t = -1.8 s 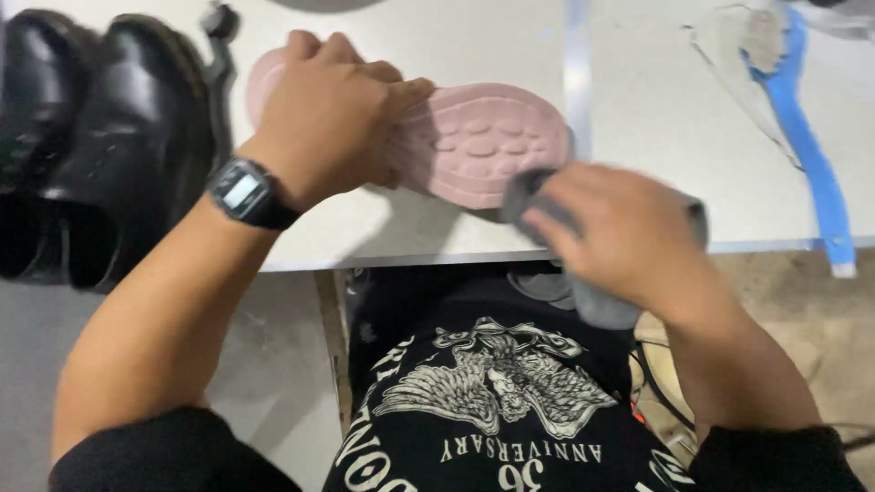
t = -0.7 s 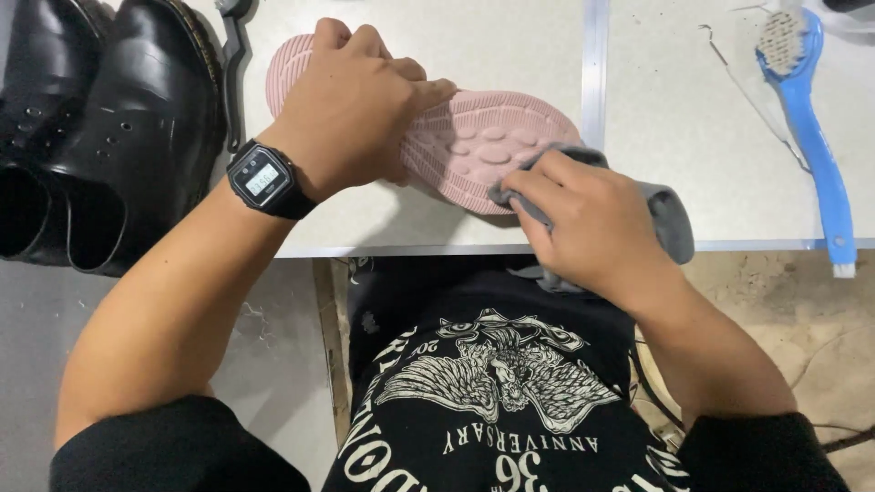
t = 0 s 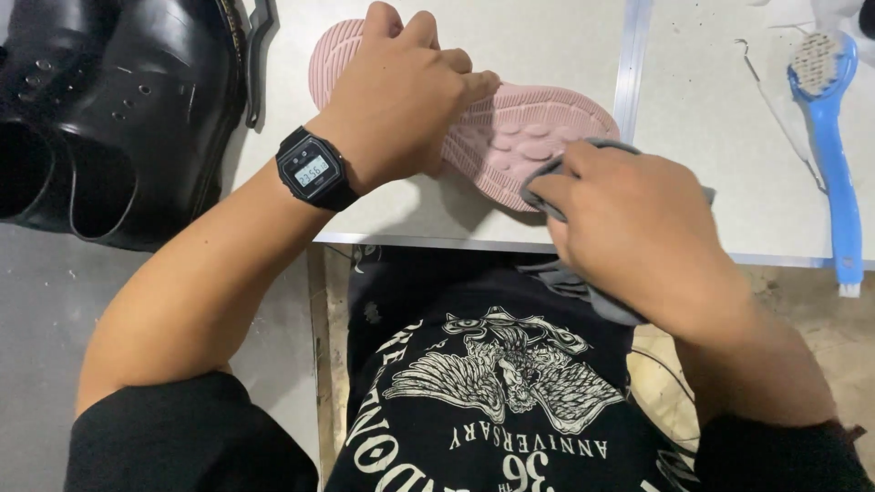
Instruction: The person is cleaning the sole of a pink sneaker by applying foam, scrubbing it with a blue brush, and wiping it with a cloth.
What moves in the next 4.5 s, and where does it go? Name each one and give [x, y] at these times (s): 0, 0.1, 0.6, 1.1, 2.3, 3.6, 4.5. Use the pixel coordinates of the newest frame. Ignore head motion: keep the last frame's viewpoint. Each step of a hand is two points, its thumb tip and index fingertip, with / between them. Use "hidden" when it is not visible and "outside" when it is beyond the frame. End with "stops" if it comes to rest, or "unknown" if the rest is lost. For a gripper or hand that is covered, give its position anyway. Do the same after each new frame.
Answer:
pink sneaker: [465, 126] [463, 124] [467, 125] [463, 123] [477, 125] [481, 135] [476, 128]
gray cloth: [602, 232] [589, 228] [617, 236] [615, 216] [594, 222] [655, 202] [477, 218]
left hand: [436, 121]/[478, 88] [442, 131]/[484, 83] [452, 142]/[488, 81] [455, 132]/[487, 77] [463, 96]/[457, 90] [412, 196]/[371, 56] [421, 162]/[396, 93]
right hand: [559, 210]/[548, 203] [555, 176]/[543, 150] [607, 195]/[584, 172] [530, 189]/[530, 169] [566, 160]/[561, 147] [717, 139]/[730, 115] [441, 160]/[442, 140]

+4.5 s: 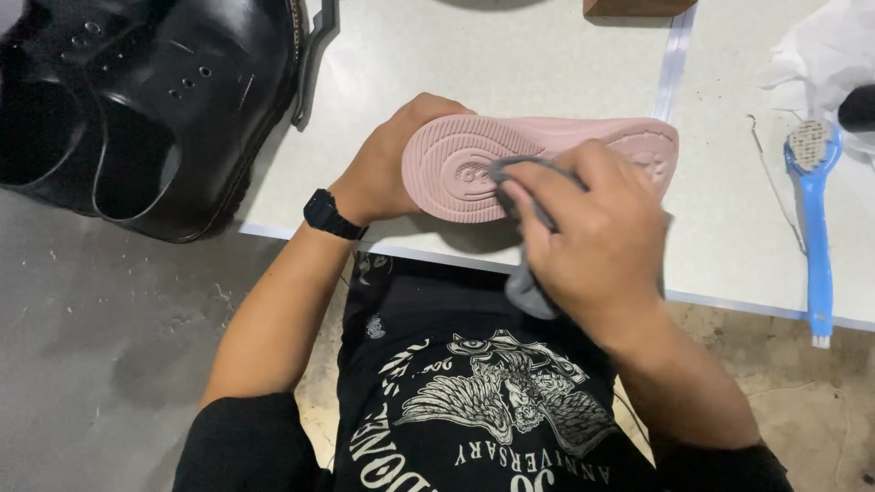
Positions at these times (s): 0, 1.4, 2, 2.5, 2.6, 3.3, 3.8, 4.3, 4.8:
gray cloth: [536, 246] [554, 254] [597, 256] [611, 232] [638, 233] [646, 232] [579, 224] [557, 225] [563, 223]
left hand: [474, 186]/[465, 118] [475, 180]/[476, 127] [480, 189]/[487, 155] [480, 209]/[479, 134] [481, 201]/[484, 131] [470, 195]/[476, 123] [477, 204]/[480, 129] [476, 205]/[478, 125] [476, 190]/[482, 131]
right hand: [507, 187]/[512, 169] [539, 208]/[532, 198] [601, 186]/[601, 180] [641, 146]/[641, 137] [689, 119]/[694, 118] [694, 93]/[687, 94] [574, 125]/[581, 119] [544, 163]/[547, 137] [542, 136]/[540, 123]

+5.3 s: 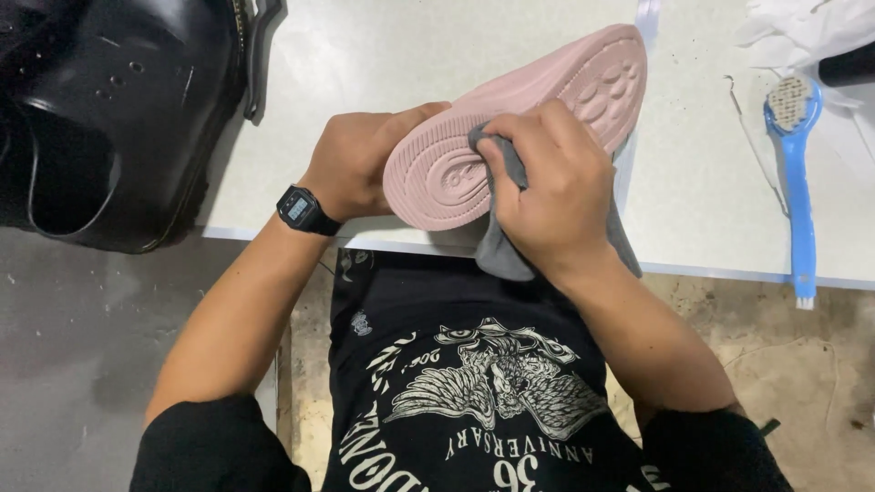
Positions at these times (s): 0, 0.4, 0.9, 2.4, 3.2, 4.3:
pink sneaker: [513, 120] [508, 125] [534, 106] [482, 76] [488, 167] [558, 174]
gray cloth: [517, 219] [503, 205] [462, 239] [632, 190] [479, 15] [306, 81]
left hand: [443, 181]/[442, 108] [446, 188]/[439, 107] [448, 173]/[440, 109] [417, 124]/[405, 53] [284, 267]/[354, 175] [346, 193]/[379, 169]
right hand: [487, 135]/[490, 133] [488, 96]/[493, 96] [400, 141]/[423, 135] [597, 181]/[676, 128] [404, 28]/outside [703, 194]/[704, 180]

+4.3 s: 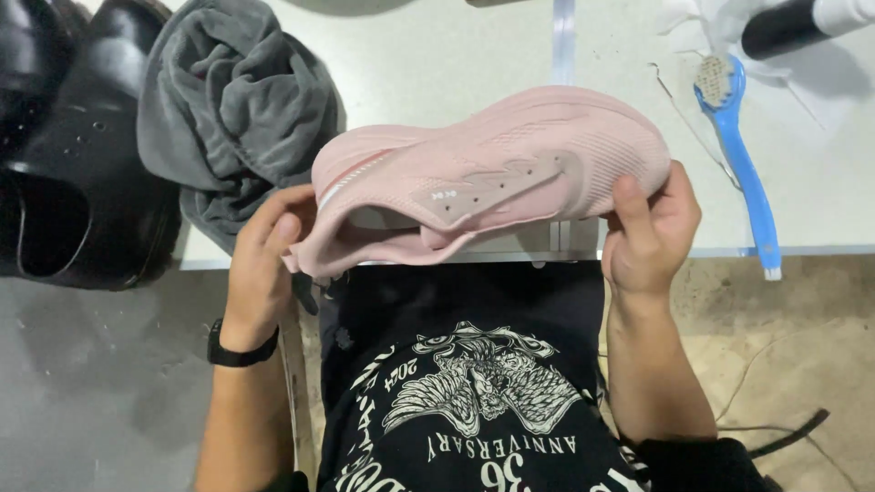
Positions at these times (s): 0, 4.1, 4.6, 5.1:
pink sneaker: [485, 178] [452, 118] [461, 121] [455, 125]
black and white foam pump bottle: [813, 19] [813, 19] [779, 58] [450, 231]
left hand: [285, 217]/[325, 192] [372, 148]/[393, 131] [379, 153]/[382, 126] [387, 164]/[384, 136]

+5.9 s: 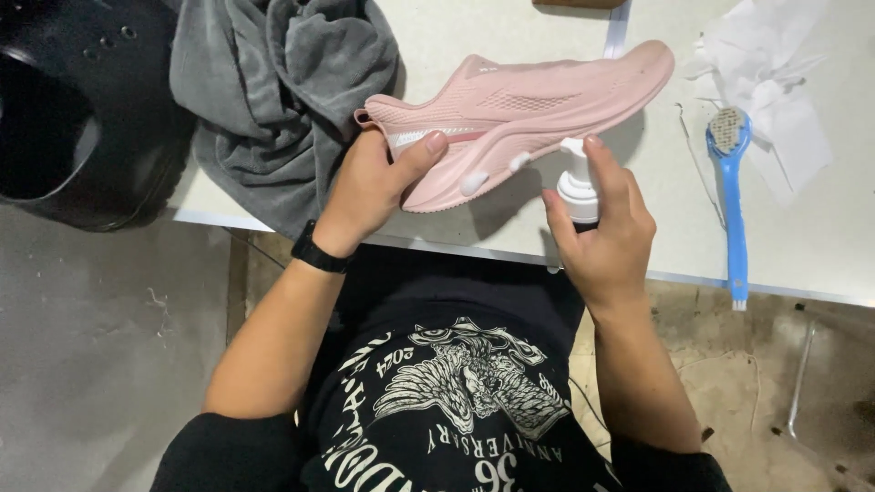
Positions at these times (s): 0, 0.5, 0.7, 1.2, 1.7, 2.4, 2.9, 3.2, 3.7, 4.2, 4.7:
pink sneaker: [517, 120] [515, 120] [510, 124] [481, 113] [494, 122] [490, 114] [478, 117] [486, 108] [488, 99] [511, 94] [511, 95]
blue scrub brush: [733, 205] [733, 205] [733, 205] [731, 194] outside outside outside outside [583, 141] [549, 192] [577, 187]
black and white foam pump bottle: [581, 194] [690, 158] [711, 163] [692, 169] stops
left hand: [448, 137]/[429, 113] [437, 137]/[446, 120] [431, 134]/[443, 125] [413, 119]/[426, 112] [423, 127]/[434, 110] [430, 136]/[422, 116] [430, 140]/[416, 113] [438, 125]/[414, 101] [434, 103]/[417, 93] [435, 123]/[416, 98] [431, 123]/[417, 102]
right hand: [547, 188]/[590, 139] [637, 159]/[759, 116] [684, 154]/[822, 120] [720, 210]/[760, 189] [816, 223]/[819, 220] outside outside outside [592, 169]/[562, 159] [553, 216]/[535, 246] [573, 214]/[554, 244]

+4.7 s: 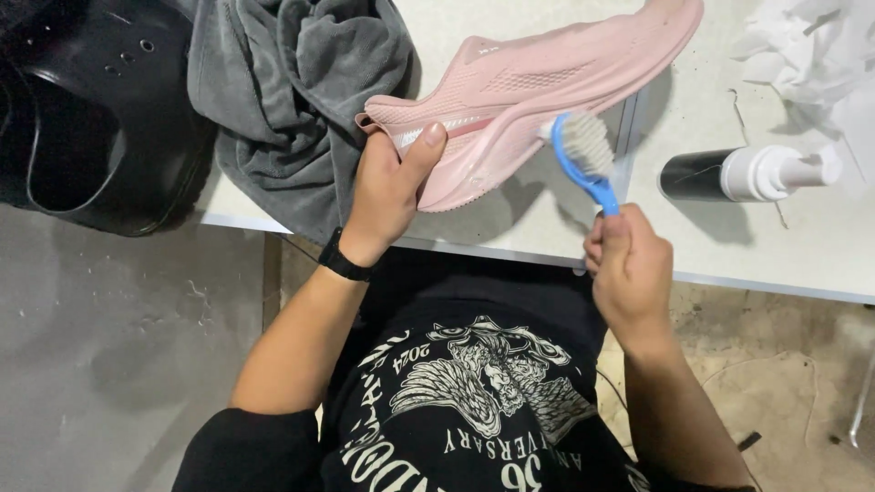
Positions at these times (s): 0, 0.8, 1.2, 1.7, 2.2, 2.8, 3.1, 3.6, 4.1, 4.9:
pink sneaker: [533, 98] [527, 102] [520, 99] [526, 97] [539, 96] [534, 96] [532, 99] [524, 100] [506, 111] [500, 125]
blue scrub brush: [604, 198] [590, 205] [609, 173] [541, 209] [516, 240] [585, 204] [560, 229] [564, 212] [584, 201] [634, 185]
left hand: [447, 131]/[435, 106] [443, 128]/[438, 100] [442, 119]/[436, 95] [443, 129]/[434, 106] [436, 137]/[420, 104] [439, 140]/[422, 102] [431, 134]/[417, 101] [421, 130]/[411, 96] [408, 132]/[401, 104] [400, 150]/[392, 116]
right hand: [600, 224]/[580, 254] [603, 223]/[601, 243] [605, 208]/[595, 221] [554, 228]/[548, 261] [536, 264]/[543, 271] [578, 239]/[577, 256] [592, 233]/[577, 257] [591, 221]/[590, 238] [619, 210]/[617, 229] [656, 195]/[639, 229]

